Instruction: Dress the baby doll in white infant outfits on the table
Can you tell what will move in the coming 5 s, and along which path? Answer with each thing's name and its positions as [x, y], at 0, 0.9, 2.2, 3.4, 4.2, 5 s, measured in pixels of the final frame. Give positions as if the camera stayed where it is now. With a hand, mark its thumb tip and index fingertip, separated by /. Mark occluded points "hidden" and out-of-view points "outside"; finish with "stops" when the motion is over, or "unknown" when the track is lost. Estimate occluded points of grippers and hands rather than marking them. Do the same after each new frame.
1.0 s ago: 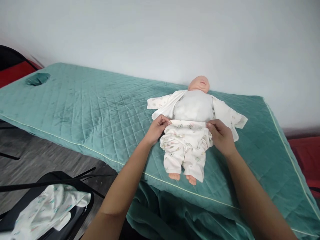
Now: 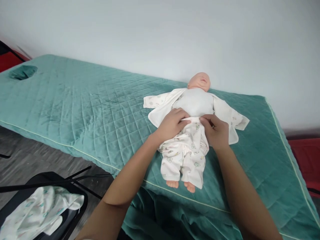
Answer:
white patterned baby pants: [185, 149] [184, 146] [188, 143] stops
left hand: [191, 121]/[188, 122] [177, 112]/[173, 113] [176, 113]/[176, 113] [180, 101]/[177, 103] [177, 111]/[177, 110] [174, 121]/[177, 116]
right hand: [201, 119]/[199, 120] [208, 134]/[208, 135] [210, 117]/[211, 118] [216, 114]/[214, 117] [213, 117]/[215, 119] [211, 123]/[211, 124]

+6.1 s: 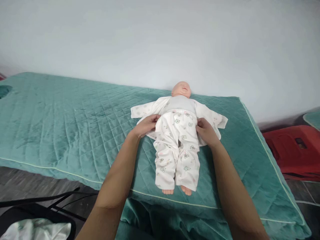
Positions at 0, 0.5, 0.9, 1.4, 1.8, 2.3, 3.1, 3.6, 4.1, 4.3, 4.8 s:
left hand: [161, 127]/[161, 123] [162, 128]/[165, 123] [161, 127]/[163, 124] [160, 122]/[157, 122] [160, 122]/[161, 121] [160, 126]/[163, 122] [165, 123]/[169, 117] [163, 124]/[168, 119] [162, 122]/[167, 121] [162, 121]/[164, 121] [161, 109]/[161, 108]
right hand: [193, 127]/[195, 125] [192, 127]/[195, 125] [194, 128]/[195, 125] [195, 126]/[196, 123] [196, 125]/[192, 123] [193, 126]/[190, 127] [189, 122]/[188, 117] [190, 124]/[188, 118] [189, 124]/[187, 120] [190, 123]/[188, 120] [196, 117]/[197, 116]

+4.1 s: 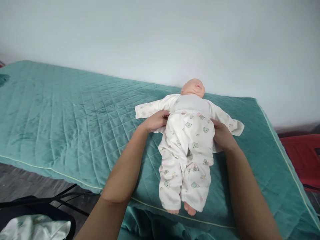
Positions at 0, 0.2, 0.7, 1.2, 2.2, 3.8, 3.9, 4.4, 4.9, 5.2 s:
white patterned baby pants: [187, 155] [186, 155] [185, 155] [185, 156] [184, 154] [184, 141] [185, 141] [186, 144] [185, 146] [185, 150]
left hand: [170, 125]/[175, 123] [169, 123]/[171, 123] [169, 109]/[169, 108] [179, 115]/[179, 113] [177, 104]/[173, 106] [176, 108]/[181, 100] [174, 112]/[177, 102] [164, 177]/[164, 172] [167, 190]/[168, 187] [165, 189]/[166, 186]
right hand: [201, 128]/[198, 124] [201, 128]/[199, 123] [209, 120]/[209, 119] [206, 122]/[207, 119] [203, 114]/[205, 117] unknown

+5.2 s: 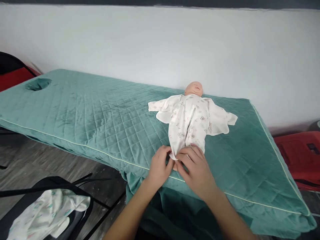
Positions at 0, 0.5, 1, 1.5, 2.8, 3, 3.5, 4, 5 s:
left hand: [173, 156]/[174, 153] [170, 161]/[171, 161] [182, 161]/[188, 155] [187, 157]/[190, 158] [170, 171]/[174, 169] [170, 171]/[173, 169] [168, 173]/[173, 171] [181, 100]/[182, 99] [181, 95]/[179, 97]
right hand: [179, 161]/[175, 160] [184, 165]/[179, 165] [201, 162]/[200, 154] [202, 161]/[199, 159] [186, 171]/[182, 172] [184, 171]/[179, 166] [185, 174]/[183, 175] [204, 100]/[205, 97] [200, 97]/[202, 102]

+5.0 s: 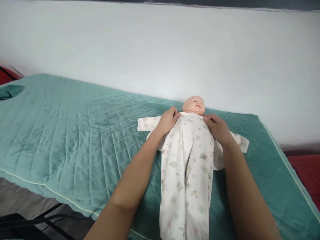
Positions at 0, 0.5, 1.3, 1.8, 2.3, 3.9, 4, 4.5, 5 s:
white patterned baby pants: [187, 172] [188, 172] [194, 197] stops
baby doll: [189, 148] [189, 148] [189, 148] [193, 151] [192, 150] [197, 153] [197, 153] [194, 154] [194, 154]
left hand: [180, 114]/[177, 116] [181, 116]/[179, 117] [165, 145]/[169, 141] [169, 164]/[174, 160] [169, 164]/[173, 160] [178, 166]/[180, 159] [177, 167]/[178, 162] [172, 173]/[175, 171] [170, 171]/[171, 172]
right hand: [204, 118]/[206, 123] [203, 117]/[201, 116] [209, 155]/[212, 143] [206, 172]/[203, 162] [204, 172]/[201, 167] [207, 179]/[203, 168] [206, 179]/[203, 169] [205, 179]/[203, 177] [206, 177]/[205, 179]

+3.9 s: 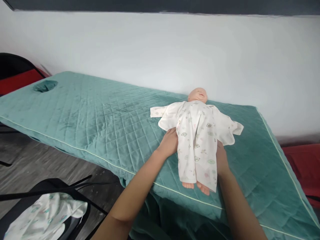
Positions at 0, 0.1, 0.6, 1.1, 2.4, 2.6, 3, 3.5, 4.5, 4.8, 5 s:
white long-sleeved baby shirt: [197, 120] [197, 120] [195, 120] [196, 120] [196, 121] [195, 122] [198, 121] [195, 122] [194, 126] stops
left hand: [182, 141]/[184, 137] [181, 142]/[182, 139] [177, 146]/[179, 145] [176, 144]/[176, 145] [168, 130]/[166, 128] [162, 126]/[155, 121] [177, 120]/[178, 119] [185, 137]/[188, 138] [196, 103]/[197, 105] [199, 98]/[201, 101] [199, 102]/[200, 102]
right hand: [204, 149]/[202, 142] [204, 149]/[202, 143] [203, 149]/[202, 149] [204, 149]/[204, 151] [212, 142]/[210, 138] [222, 138]/[222, 135] [231, 129]/[233, 132] [211, 128]/[209, 132] [201, 105]/[201, 108] [202, 102]/[202, 105] [201, 103]/[201, 104]

